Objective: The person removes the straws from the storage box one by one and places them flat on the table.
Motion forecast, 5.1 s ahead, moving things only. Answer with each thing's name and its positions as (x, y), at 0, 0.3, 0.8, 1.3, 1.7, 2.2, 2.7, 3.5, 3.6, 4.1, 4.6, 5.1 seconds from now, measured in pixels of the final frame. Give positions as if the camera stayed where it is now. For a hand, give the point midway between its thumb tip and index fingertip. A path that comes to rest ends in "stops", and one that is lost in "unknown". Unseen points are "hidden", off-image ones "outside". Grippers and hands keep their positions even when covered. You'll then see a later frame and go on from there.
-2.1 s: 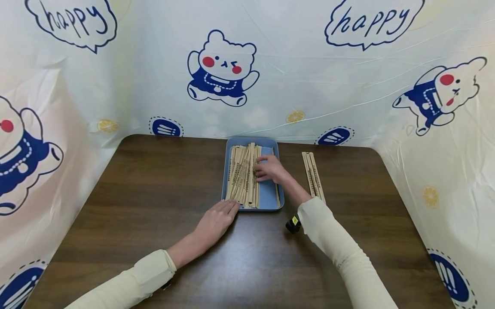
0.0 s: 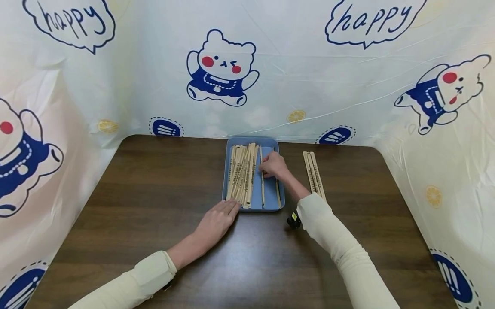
paper-wrapped straw: (262, 177) (267, 175) (284, 171) (307, 176) (321, 177) (323, 179) stops
right hand: (258, 166) (259, 163) (275, 158) (299, 164) (311, 167) (315, 170) (314, 172) (304, 164) (300, 163) (268, 160) (254, 167) (251, 167)

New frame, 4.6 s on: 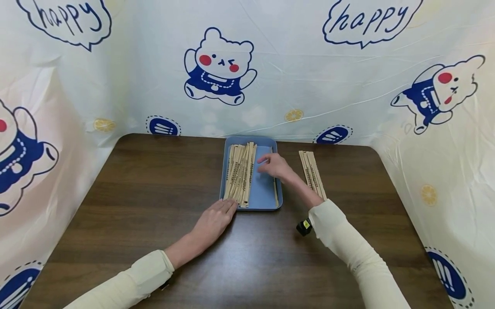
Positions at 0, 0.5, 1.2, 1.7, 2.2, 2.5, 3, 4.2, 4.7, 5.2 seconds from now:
paper-wrapped straw: (275, 179) (270, 177) (267, 177) (265, 177) (262, 178) (263, 179) (266, 175) (315, 176) (322, 180) (323, 181)
right hand: (251, 166) (249, 166) (254, 158) (258, 157) (258, 170) (257, 172) (261, 169) (307, 170) (313, 172) (314, 173)

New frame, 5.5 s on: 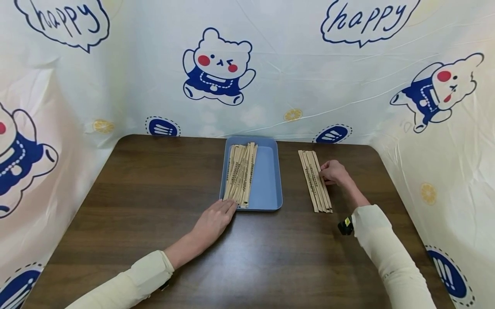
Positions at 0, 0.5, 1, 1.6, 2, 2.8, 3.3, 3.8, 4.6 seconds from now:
paper-wrapped straw: hidden hidden hidden hidden hidden (251, 174) (250, 173) (250, 173) (264, 169)
right hand: (313, 173) (311, 166) (283, 159) (264, 158) (252, 159) (244, 163) (242, 165) (242, 167) (257, 158)

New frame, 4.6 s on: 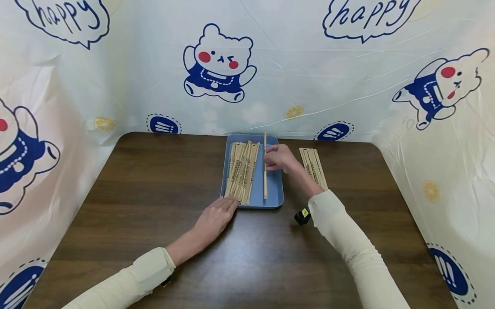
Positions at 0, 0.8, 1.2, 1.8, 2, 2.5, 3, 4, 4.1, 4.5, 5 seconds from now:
paper-wrapped straw: (265, 167) (292, 164) (308, 168) (326, 175) stops
right hand: (258, 155) (284, 152) (301, 156) (319, 166) (318, 167) (317, 168) (316, 169) (276, 155) (271, 155) (259, 157) (253, 160)

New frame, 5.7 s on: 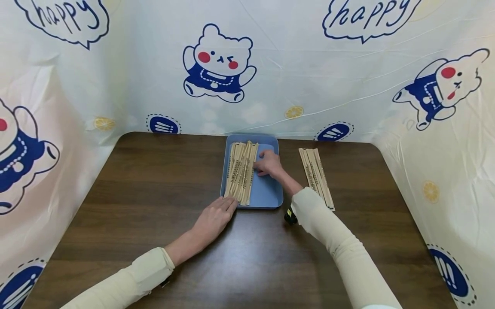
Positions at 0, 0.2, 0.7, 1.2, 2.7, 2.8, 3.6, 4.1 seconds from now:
paper-wrapped straw: (254, 174) (253, 175) (258, 175) (263, 173) (319, 174) (321, 175) (330, 179) (330, 179)
right hand: (251, 163) (252, 163) (255, 165) (256, 161) (309, 161) (312, 163) (320, 166) (320, 167)

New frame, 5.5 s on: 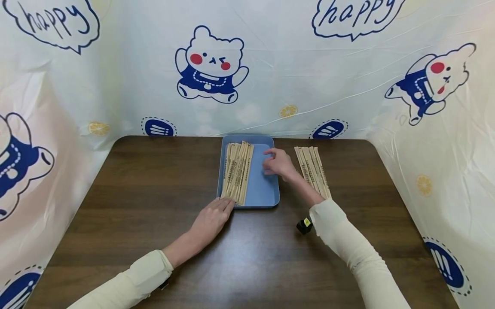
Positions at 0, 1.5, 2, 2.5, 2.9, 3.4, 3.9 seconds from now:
right hand: (257, 158) (245, 165) (246, 166) (241, 167) (240, 168) (241, 167) (248, 164)

